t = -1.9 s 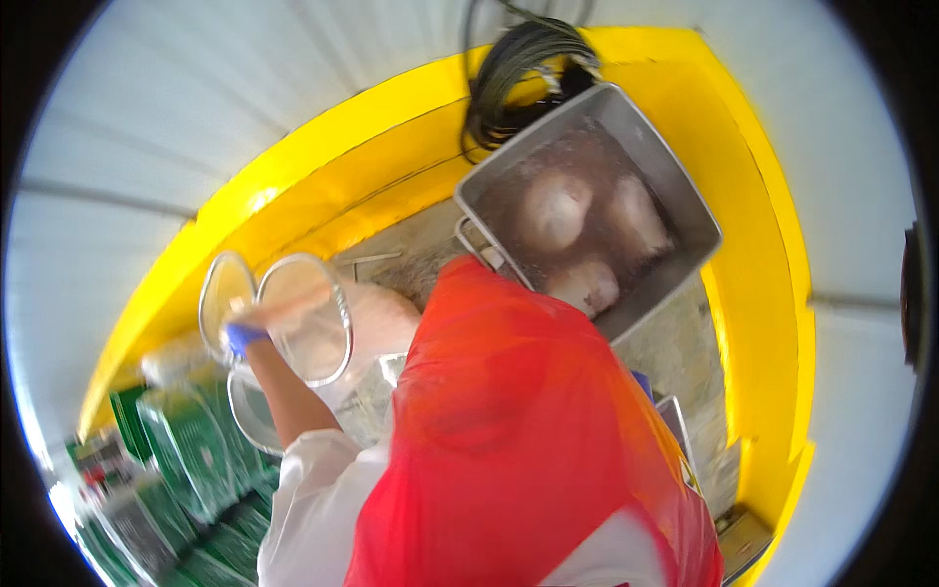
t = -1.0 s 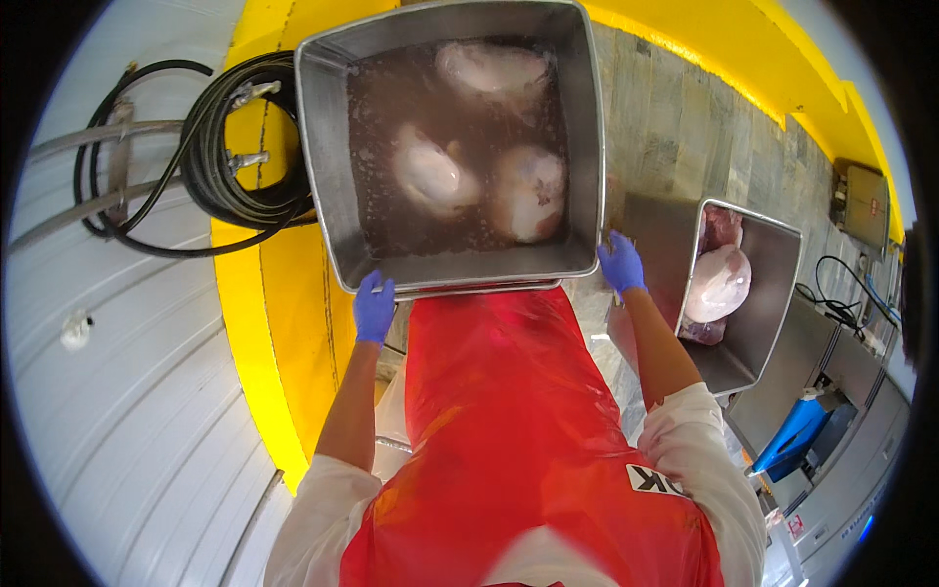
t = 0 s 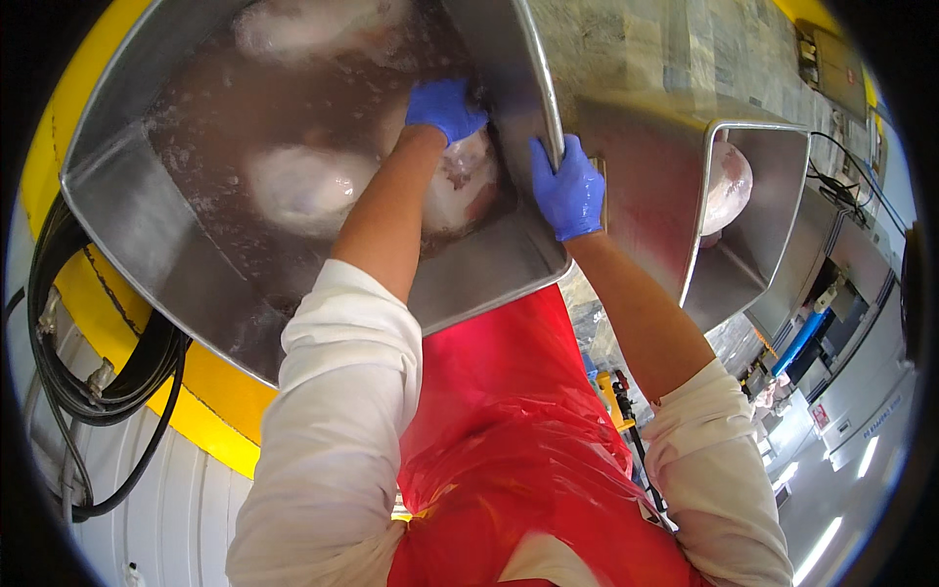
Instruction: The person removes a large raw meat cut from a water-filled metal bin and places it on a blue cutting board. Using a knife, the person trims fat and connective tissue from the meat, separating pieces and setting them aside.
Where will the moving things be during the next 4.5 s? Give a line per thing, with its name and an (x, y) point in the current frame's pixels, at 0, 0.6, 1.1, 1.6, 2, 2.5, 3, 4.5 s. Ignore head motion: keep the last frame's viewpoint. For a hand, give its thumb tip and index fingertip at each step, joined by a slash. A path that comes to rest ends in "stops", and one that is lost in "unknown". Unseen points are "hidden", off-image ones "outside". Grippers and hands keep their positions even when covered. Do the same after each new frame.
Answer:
large raw meat cut: (449, 169) (405, 146) (386, 148) (375, 150) (363, 172) (355, 217) (360, 234) (379, 195)
clear plastic meat wrap: (449, 166) (392, 150) (380, 148) (362, 170) (370, 235) (369, 291) (383, 304) (427, 281)
left hand: (484, 112)/(468, 79) (376, 186)/(358, 174) (376, 178)/(373, 177) (353, 207)/(349, 223) (389, 306)/(381, 315) (411, 393)/(404, 398) (388, 364)/(391, 371) (364, 214)/(364, 228)
right hand: (531, 147)/(555, 151) (525, 147)/(546, 149) (530, 145)/(553, 148) (533, 143)/(555, 149) (537, 139)/(559, 136) (421, 287)/(406, 260) (424, 343)/(434, 315) (446, 353)/(456, 344)

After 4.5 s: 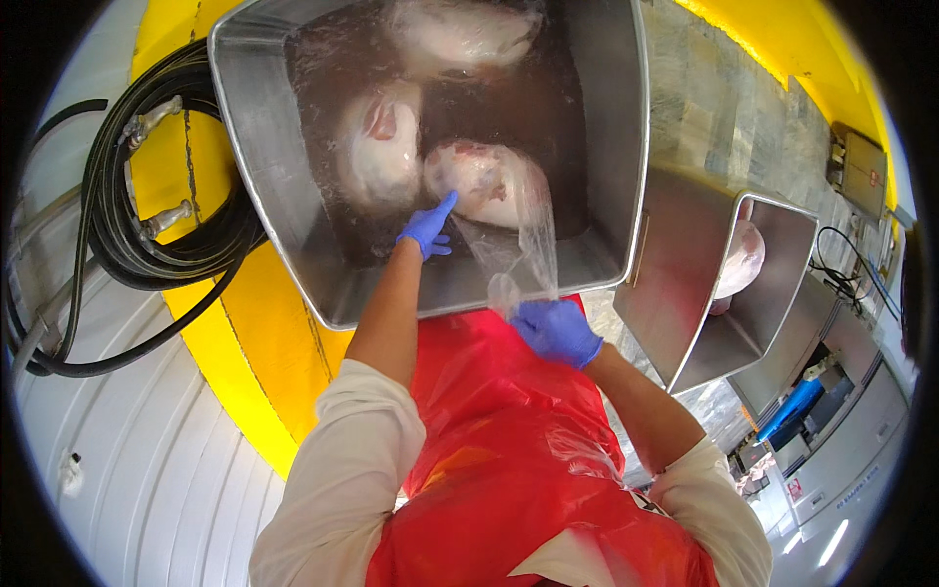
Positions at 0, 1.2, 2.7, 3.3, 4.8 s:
large raw meat cut: (486, 182) (501, 157) (512, 169) (506, 178) (474, 194)
clear plastic meat wrap: (516, 257) (509, 191) (490, 260) (477, 269) (502, 311)
left hand: (453, 200)/(441, 215) (491, 196)/(490, 174) (505, 310)/(497, 290) (442, 356)/(440, 340) (498, 342)/(495, 328)
right hand: (514, 323)/(521, 320) (526, 209)/(524, 205) (503, 281)/(505, 273) (520, 270)/(539, 276) (559, 310)/(572, 330)

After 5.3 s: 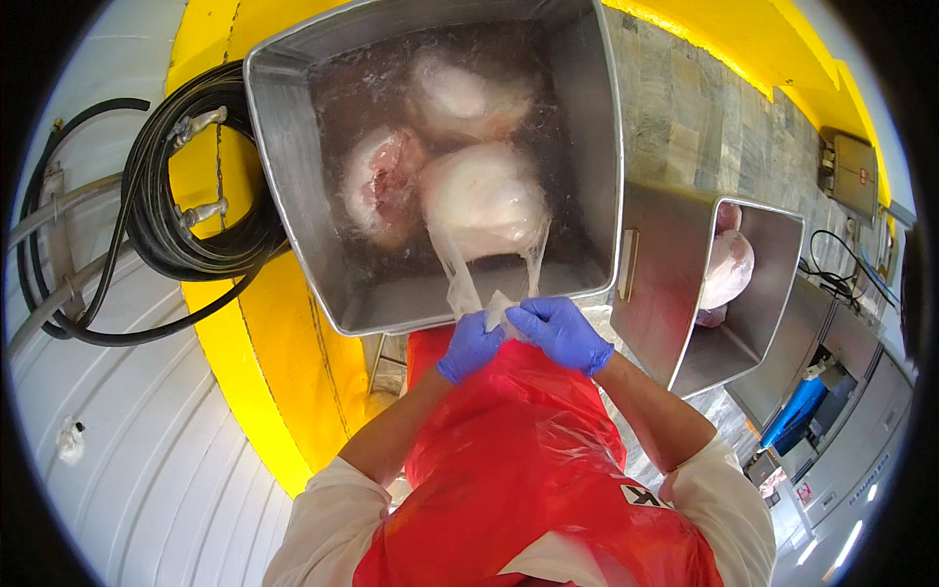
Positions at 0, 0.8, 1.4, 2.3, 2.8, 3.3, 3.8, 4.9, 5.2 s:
large raw meat cut: (483, 198) (486, 193) (504, 205) (500, 232) (481, 212) (469, 215) (497, 230) (496, 205) (486, 199)
clear plastic meat wrap: (487, 293) (432, 301) (472, 303) (461, 282) (467, 330) (454, 343) (459, 350) (478, 319) (467, 306)
left hand: (507, 323)/(507, 318) (415, 332)/(418, 323) (480, 334)/(481, 333) (461, 310)/(462, 288) (472, 361)/(480, 361) (421, 388)/(431, 383) (427, 377)/(428, 373) (519, 364)/(521, 358) (489, 348)/(487, 335)
right hand: (510, 313)/(514, 330) (498, 305)/(516, 314) (479, 266)/(479, 261) (510, 340)/(525, 358) (450, 317)/(447, 303) (537, 294)/(557, 301) (543, 358)/(551, 374) (476, 228)/(489, 211) (503, 227)/(506, 225)

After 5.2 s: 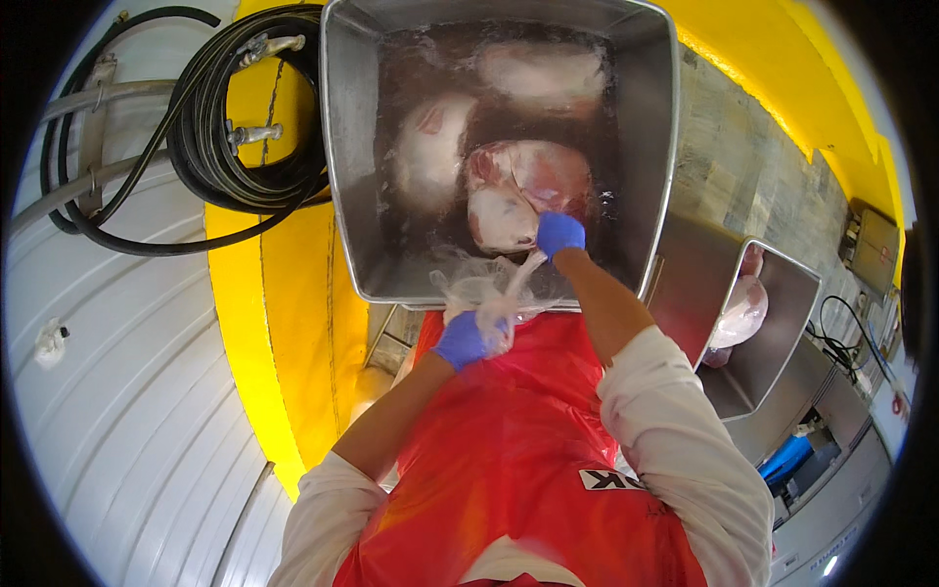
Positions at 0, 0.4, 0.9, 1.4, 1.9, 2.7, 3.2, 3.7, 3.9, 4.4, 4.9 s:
large raw meat cut: (528, 194) (546, 199) (553, 203) (551, 204) (551, 189) (549, 191) (548, 192) (538, 199) (542, 202) stops
clear plastic meat wrap: (490, 293) (483, 283) (501, 275) (504, 246) (517, 245) (524, 252) (519, 268) (510, 276) (508, 274) (528, 277) (526, 288)
left hand: (506, 338)/(505, 325) (437, 283)/(425, 286) (464, 202)/(458, 211) (519, 161)/(502, 152) (521, 264)/(513, 259) (509, 233)/(500, 240) (516, 297)/(517, 287) (538, 328)/(521, 319) (522, 301)/(505, 298) (538, 252)/(538, 259) (539, 270)/(536, 279)
right hand: (539, 225)/(542, 223) (571, 248)/(572, 249) (570, 287)/(570, 287) (557, 305)/(554, 301) (570, 249)/(571, 222) (547, 301)/(546, 306) (543, 251)/(538, 257) (535, 253)/(537, 257) (544, 274)/(545, 275) (530, 290)/(533, 292) (530, 306)/(533, 304)

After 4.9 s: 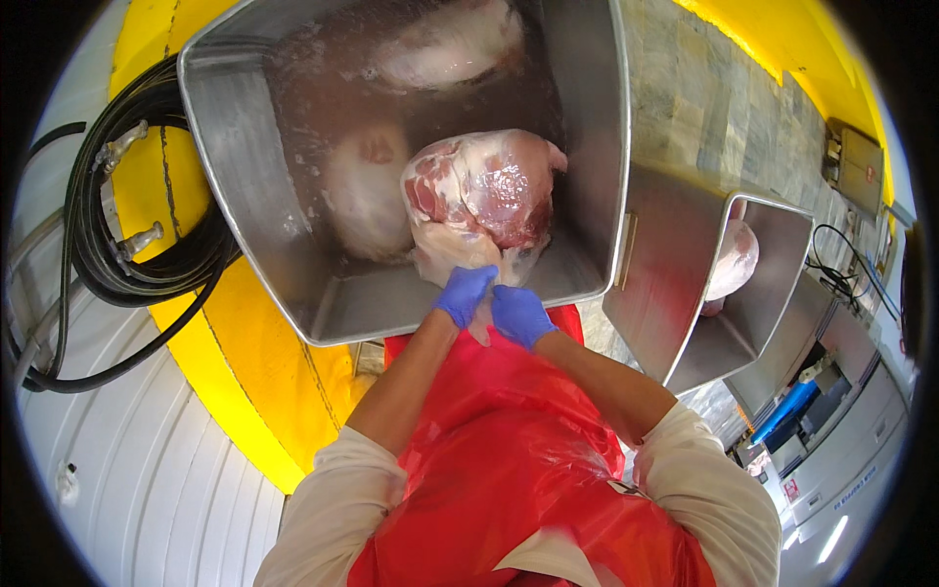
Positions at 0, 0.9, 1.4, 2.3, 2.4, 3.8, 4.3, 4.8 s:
large raw meat cut: (483, 195) (483, 186) (484, 202) (471, 212) (471, 216) (428, 195) (431, 197) (476, 201)
clear plastic meat wrap: (483, 288) (460, 271) (469, 280) (490, 289) (490, 291) (406, 290) (417, 294) (444, 290)
left hand: (493, 267)/(493, 274) (497, 285)/(495, 283) (509, 298)/(505, 287) (461, 261)/(473, 272) (463, 266)/(474, 277) (408, 288)/(404, 287) (397, 260)/(404, 267) (423, 270)/(419, 273)
right hand: (491, 307)/(495, 304) (443, 242)/(453, 239) (485, 271)/(486, 276) (479, 325)/(478, 328) (480, 329)/(479, 332) (443, 237)/(460, 231) (455, 248)/(462, 248) (474, 270)/(475, 271)

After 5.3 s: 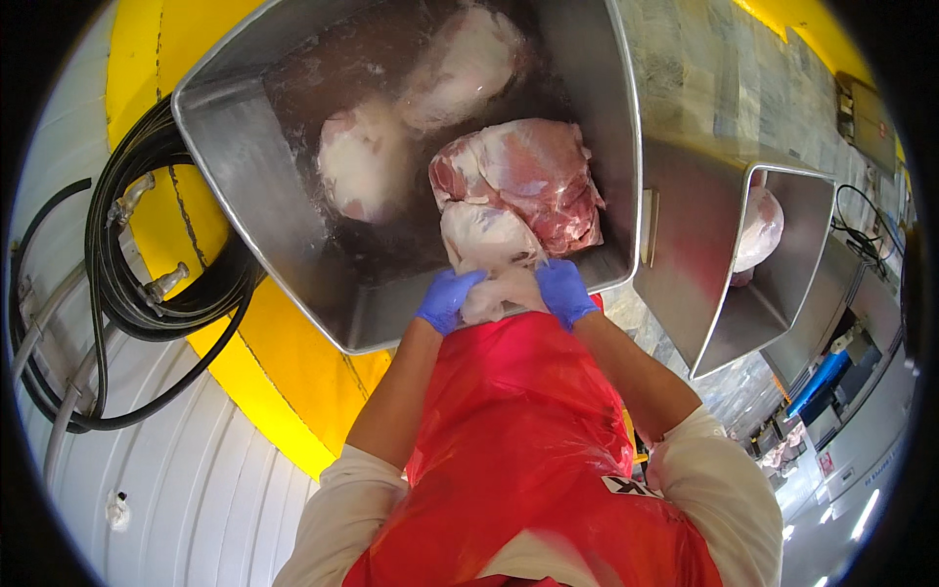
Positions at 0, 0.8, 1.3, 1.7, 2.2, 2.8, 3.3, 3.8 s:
large raw meat cut: (515, 194) (510, 185) (487, 227) (467, 215) (455, 210) (414, 244) (458, 285) (455, 328)
clear plastic meat wrap: (500, 292) (525, 255) (510, 306) (474, 288) (468, 281) (482, 310) (520, 406) (461, 451)
left hand: (486, 272)/(489, 273) (518, 237)/(526, 242) (493, 304)/(502, 311) (461, 271)/(468, 278) (445, 275)/(447, 267) (471, 320)/(469, 312) (510, 401)/(509, 391) (461, 442)/(465, 436)
right hand: (531, 274)/(535, 277) (520, 264)/(526, 263) (493, 337)/(500, 326) (475, 293)/(480, 285) (514, 146)/(515, 152) (450, 172)/(444, 189) (516, 221)/(467, 237) (546, 287)/(485, 266)

